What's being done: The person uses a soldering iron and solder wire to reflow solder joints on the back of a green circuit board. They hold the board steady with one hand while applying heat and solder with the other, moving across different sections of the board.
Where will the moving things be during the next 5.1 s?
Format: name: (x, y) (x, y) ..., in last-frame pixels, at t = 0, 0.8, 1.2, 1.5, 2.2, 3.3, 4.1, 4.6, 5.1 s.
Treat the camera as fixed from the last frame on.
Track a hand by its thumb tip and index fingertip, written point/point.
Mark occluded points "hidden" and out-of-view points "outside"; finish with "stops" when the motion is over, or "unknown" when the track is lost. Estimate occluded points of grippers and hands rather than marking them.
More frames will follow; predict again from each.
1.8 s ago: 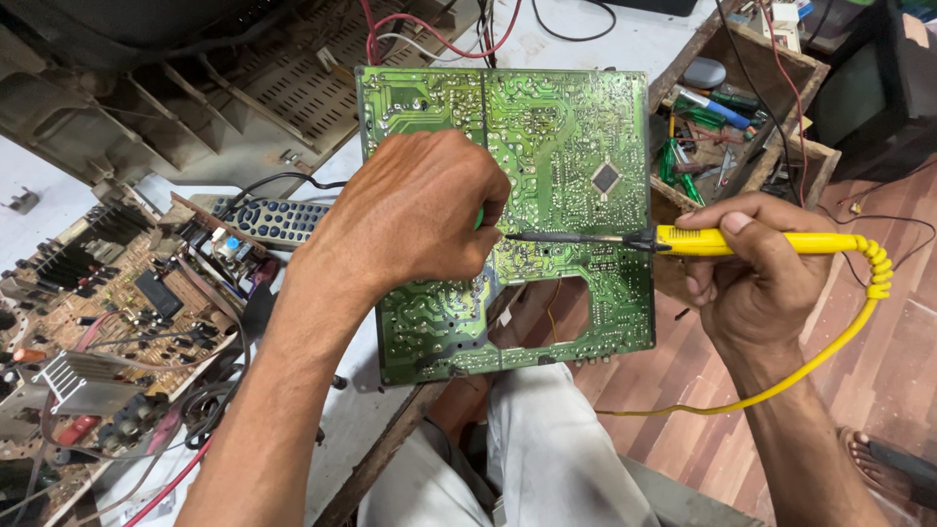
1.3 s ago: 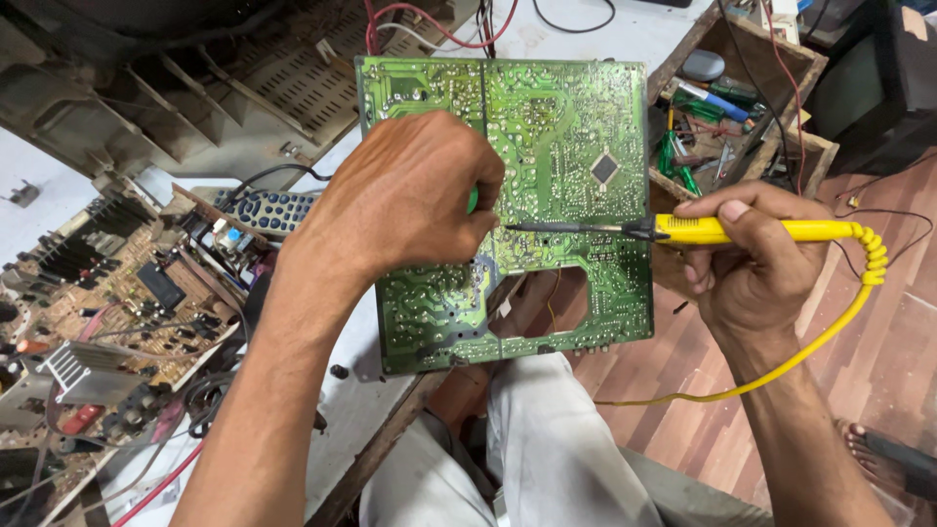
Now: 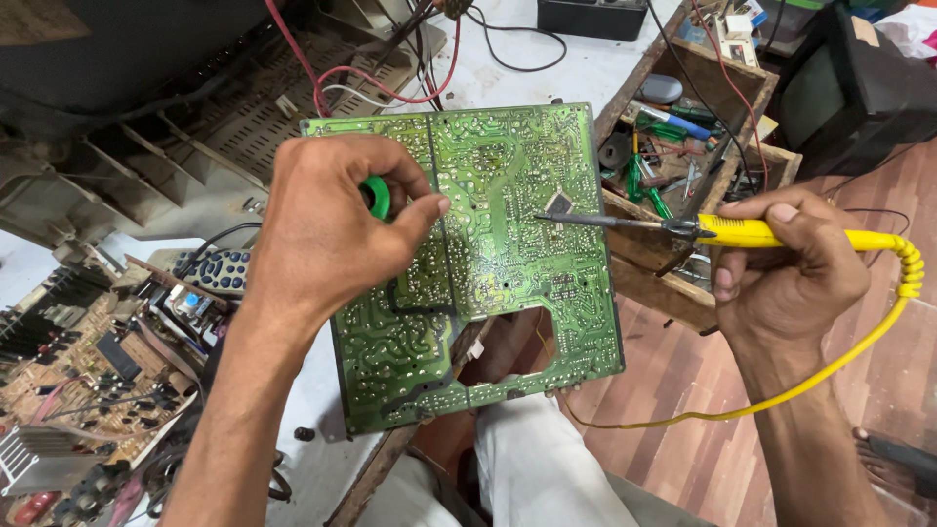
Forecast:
green solder wire spool: (375, 196) (419, 214) (439, 222) (464, 233) (487, 245) stops
left hand: (428, 205)/(422, 203) (459, 228)/(465, 201) (476, 238)/(483, 206) (484, 243)/(504, 219) (503, 246)/(522, 212) (503, 248)/(519, 220) (506, 248)/(522, 220) stops
right hand: (793, 219)/(740, 229) (791, 222)/(740, 235) (783, 224)/(726, 235) (792, 222)/(736, 234) (790, 180)/(732, 220) (801, 174)/(734, 217) (805, 173)/(739, 215) (794, 172)/(735, 215) (786, 171)/(730, 217)

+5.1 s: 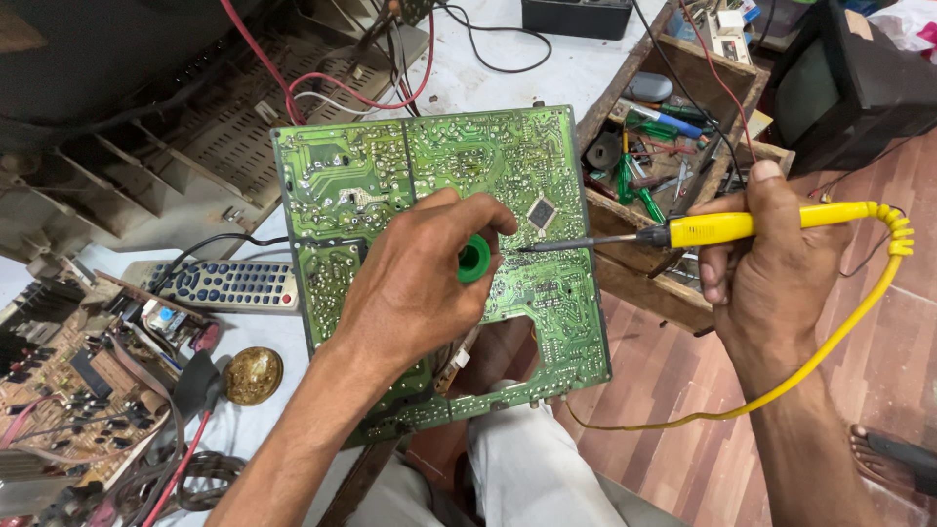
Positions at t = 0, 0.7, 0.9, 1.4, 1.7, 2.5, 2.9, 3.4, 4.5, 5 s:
yellow soldering iron: (690, 231) (685, 231) (686, 231) (692, 228) (726, 219) (695, 223) (689, 224) (678, 230) (677, 244) (668, 257)
green solder wire spool: (471, 258) (470, 258) (471, 257) (468, 254) (456, 244) (446, 237) (449, 238) (440, 235) (405, 238) (416, 246)
left hand: (493, 260)/(502, 229) (492, 259)/(501, 228) (493, 259)/(502, 230) (491, 252)/(503, 221) (480, 241)/(492, 209) (470, 232)/(482, 202) (468, 234)/(482, 202) (458, 229)/(472, 196) (433, 254)/(445, 224) (444, 267)/(458, 243)
right hand: (770, 171)/(715, 218) (765, 170)/(706, 216) (767, 168)/(708, 217) (779, 170)/(724, 213) (824, 163)/(759, 213) (784, 170)/(719, 212) (776, 171)/(708, 212) (757, 179)/(697, 216) (752, 188)/(697, 228) (741, 202)/(698, 243)

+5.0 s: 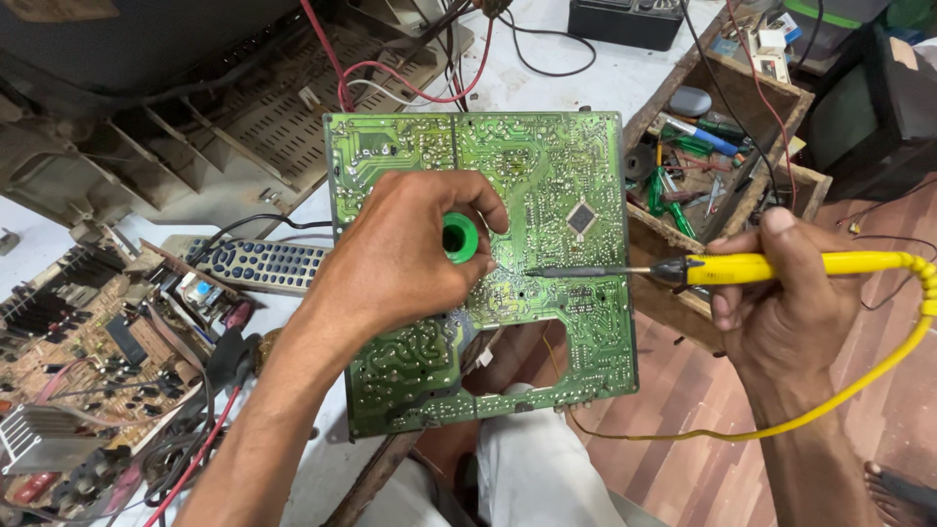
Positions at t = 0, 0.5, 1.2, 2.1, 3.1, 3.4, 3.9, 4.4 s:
right hand: (786, 221)/(737, 258) (795, 238)/(760, 264) (757, 230)/(723, 258) (771, 228)/(734, 263) (754, 233)/(722, 270) (757, 232)/(722, 269) (764, 247)/(732, 272) (764, 266)/(745, 263)

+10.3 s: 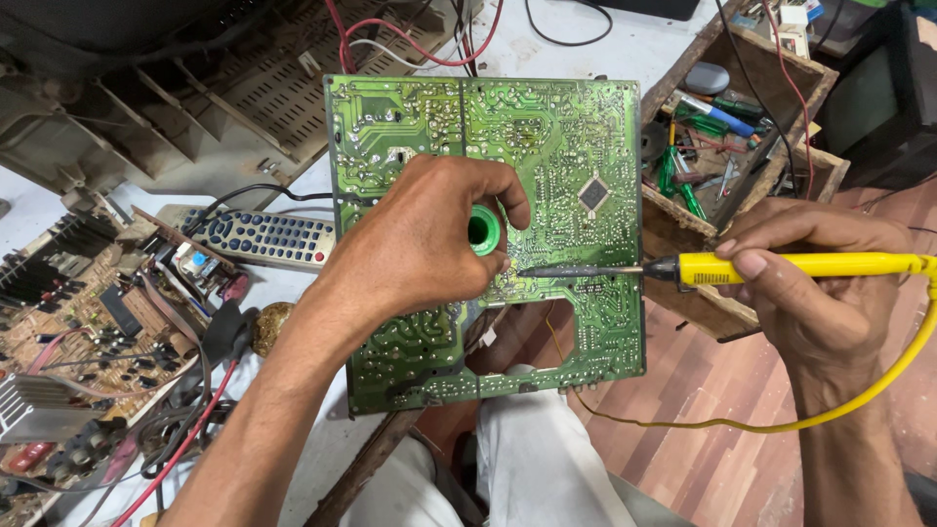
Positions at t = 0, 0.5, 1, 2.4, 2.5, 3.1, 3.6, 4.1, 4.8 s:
left hand: (499, 256)/(512, 226) (494, 257)/(512, 232) (493, 251)/(509, 222) (475, 269)/(500, 240) (480, 263)/(508, 235) (483, 267)/(511, 241) (484, 266)/(515, 239) (482, 261)/(508, 232) (469, 270)/(498, 239)
right hand: (750, 264)/(733, 261) (750, 264)/(733, 261) (769, 257)/(750, 252) (761, 256)/(743, 259) (762, 255)/(744, 259) (754, 257)/(735, 259) stops

